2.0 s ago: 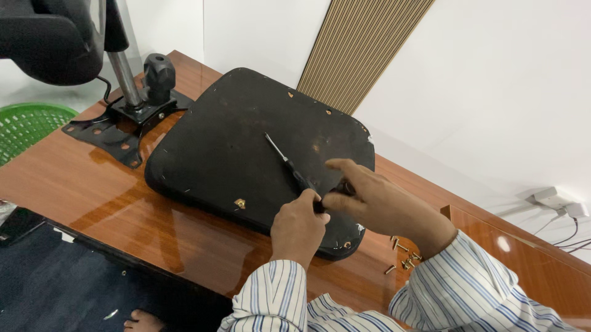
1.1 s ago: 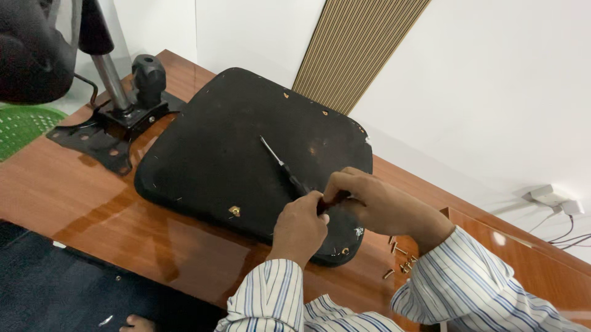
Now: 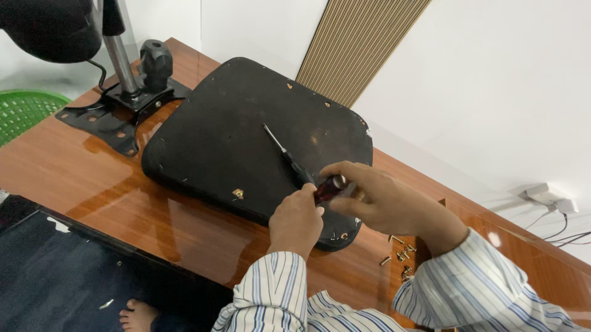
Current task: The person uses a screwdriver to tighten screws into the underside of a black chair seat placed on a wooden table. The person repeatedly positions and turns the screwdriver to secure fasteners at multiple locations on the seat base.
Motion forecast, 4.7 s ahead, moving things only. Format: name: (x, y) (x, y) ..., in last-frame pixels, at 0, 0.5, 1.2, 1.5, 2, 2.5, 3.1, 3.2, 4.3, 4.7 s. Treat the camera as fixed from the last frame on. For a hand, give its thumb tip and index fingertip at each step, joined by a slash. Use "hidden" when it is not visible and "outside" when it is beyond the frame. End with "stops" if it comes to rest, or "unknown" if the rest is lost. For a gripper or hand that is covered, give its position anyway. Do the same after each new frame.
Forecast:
left hand: (321, 209)/(313, 200) (318, 209)/(313, 199) (325, 205)/(318, 195) stops
right hand: (330, 201)/(321, 175) (333, 197)/(327, 174) (339, 188)/(342, 179) (334, 194)/(329, 183) (338, 197)/(332, 192) (334, 198)/(328, 199) (346, 190)/(332, 183) (336, 190)/(328, 185) (336, 180)/(326, 189) (343, 185)/(340, 182)

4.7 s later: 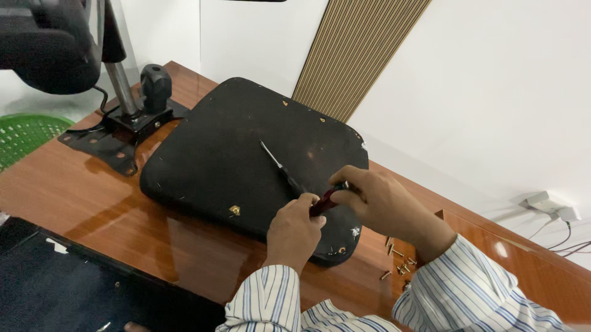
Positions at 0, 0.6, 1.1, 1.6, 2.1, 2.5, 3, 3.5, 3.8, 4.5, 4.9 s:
red and black handled screwdriver: (318, 208) (316, 206) (315, 220) (263, 222) (255, 227) (255, 228) (287, 230) (309, 244) (307, 241) (312, 215) (319, 200)
black chair seat: (259, 166) (259, 166) (259, 166) (259, 166) (259, 166) (259, 166) (259, 166) (259, 166) (259, 166) (259, 166) (263, 140)
small brass screw: hidden hidden hidden (287, 241) (287, 241) (288, 242) (341, 252) (381, 260) hidden hidden hidden
left hand: (324, 216)/(316, 204) (319, 216)/(313, 202) (317, 228)/(310, 216) (276, 229)/(268, 220) (269, 230)/(254, 216) (270, 229)/(262, 224) (302, 234)/(294, 228) (323, 249)/(311, 241) (320, 250)/(307, 236) (258, 213)/(245, 201) (191, 188)/(156, 186)
right hand: (342, 197)/(339, 194) (346, 200)/(327, 190) (331, 198)/(331, 188) (323, 236)/(324, 222) (294, 255)/(294, 235) (294, 253)/(303, 237) (327, 257)/(328, 255) (394, 269)/(391, 264) (381, 253)/(383, 250) (328, 207)/(331, 201) (337, 197)/(341, 193)

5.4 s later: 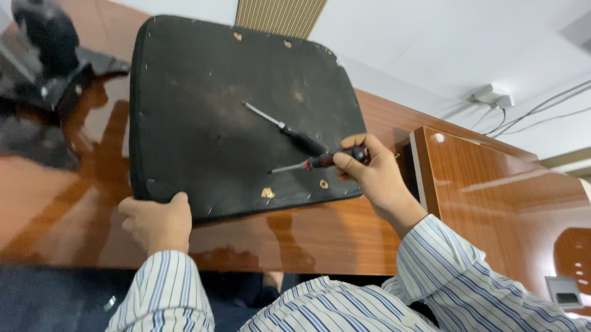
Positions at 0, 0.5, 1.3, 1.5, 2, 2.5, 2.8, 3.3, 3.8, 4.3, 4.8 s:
red and black handled screwdriver: (319, 162) (319, 174) (316, 179) (315, 182) (312, 186) (301, 169) (291, 180) (300, 179) (306, 177) (303, 194) (303, 183)
black chair seat: (240, 120) (274, 137) stops
left hand: (182, 200)/(136, 206) (265, 208)/(256, 187) (273, 202)/(271, 180) (272, 203)/(270, 182) (275, 207)/(267, 180) (261, 211)/(255, 192) (287, 186)/(285, 166) (298, 184)/(294, 188) (287, 191)/(286, 193) (288, 192)/(286, 194) (285, 193)/(283, 190)
right hand: (338, 156)/(342, 148) (337, 171)/(340, 158) (327, 184)/(332, 168) (324, 188)/(329, 171) (323, 186)/(339, 183) (303, 174)/(305, 154) (302, 188)/(307, 177) (310, 184)/(317, 172) (309, 192)/(320, 176) (325, 203)/(302, 197) (312, 193)/(311, 184)

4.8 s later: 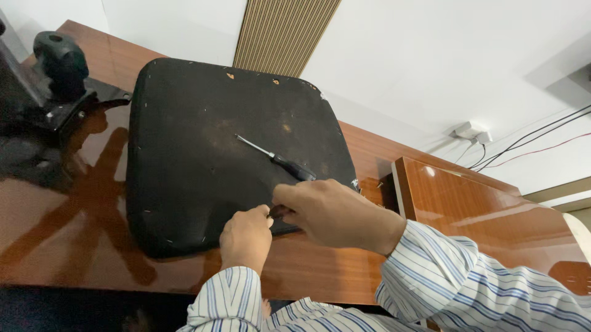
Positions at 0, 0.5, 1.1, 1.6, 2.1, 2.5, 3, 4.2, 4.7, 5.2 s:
left hand: (263, 222)/(263, 219) (256, 225)/(258, 225) (258, 227)/(258, 222) (262, 225)/(261, 219) (260, 223)/(261, 218) (263, 226)/(263, 226) (263, 226)/(260, 230) (258, 221)/(257, 232) (255, 219)/(254, 228) (255, 231)/(254, 229)
right hand: (278, 217)/(279, 209) (277, 218)/(294, 212) (281, 210)/(294, 199) (282, 227)/(275, 221) (282, 223)/(283, 219) (281, 223)/(287, 190) (287, 222)/(286, 217) (264, 219)/(290, 220) (282, 228)/(281, 223) (282, 224)/(293, 217)

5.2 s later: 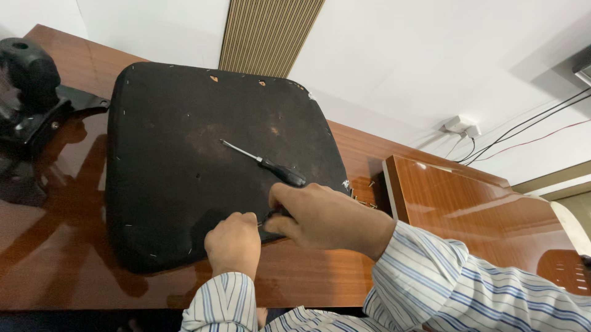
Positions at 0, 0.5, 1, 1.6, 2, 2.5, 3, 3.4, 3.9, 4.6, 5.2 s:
red and black handled screwdriver: (272, 217) (270, 224) (274, 217) (271, 235) (278, 245) (274, 217) (270, 220) (271, 213) (271, 219) (270, 222) (264, 222)
left hand: (246, 234)/(245, 232) (250, 231)/(245, 230) (248, 232)/(246, 231) (249, 228)/(249, 231) (256, 229)/(257, 233) (255, 226)/(252, 230) (255, 226)/(254, 230) (255, 222)/(252, 227) (246, 228)/(246, 231) (251, 228)/(251, 229) (257, 229)/(251, 237)
right hand: (272, 228)/(283, 220) (278, 232)/(280, 228) (280, 228)/(275, 218) (284, 245)/(276, 236) (290, 251)/(273, 254) (254, 212)/(274, 220) (271, 230)/(276, 226) (271, 227)/(266, 225) (261, 226)/(276, 220) (279, 216)/(293, 201) (258, 243)/(269, 228)

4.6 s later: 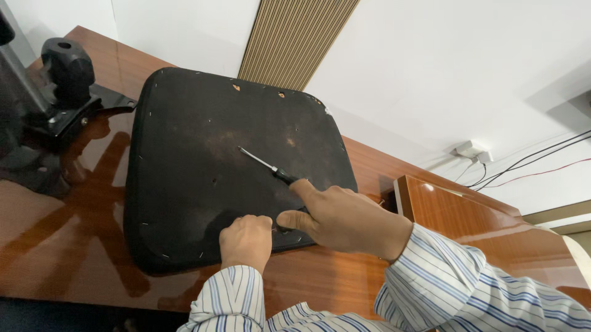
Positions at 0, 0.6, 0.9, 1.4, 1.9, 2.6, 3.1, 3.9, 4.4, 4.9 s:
red and black handled screwdriver: (282, 227) (276, 226) (283, 225) (273, 225) (276, 221) (281, 217) (286, 218) (293, 220) (225, 227) (226, 208)
black handled screwdriver: (279, 172) (279, 172) (279, 172) (279, 172) (279, 172) (279, 172) (279, 172) (279, 172) (279, 172) (291, 174)
black chair seat: (237, 167) (237, 167) (237, 167) (237, 167) (237, 167) (237, 167) (237, 167) (237, 167) (237, 167) (255, 172)
left hand: (261, 231)/(261, 232) (267, 233)/(261, 240) (261, 231)/(259, 233) (263, 233)/(259, 242) (259, 231)/(254, 235) (296, 233)/(283, 209) (285, 219)/(285, 210) (286, 221)/(287, 211) (228, 228)/(227, 220) (242, 214)/(241, 192)
right hand: (293, 221)/(307, 208) (272, 246)/(282, 231) (286, 230)/(298, 225) (258, 236)/(277, 220) (282, 228)/(286, 223) (281, 211)/(290, 208) (284, 226)/(284, 215) (288, 233)/(294, 216) (306, 223)/(309, 205) (308, 211)/(300, 177)

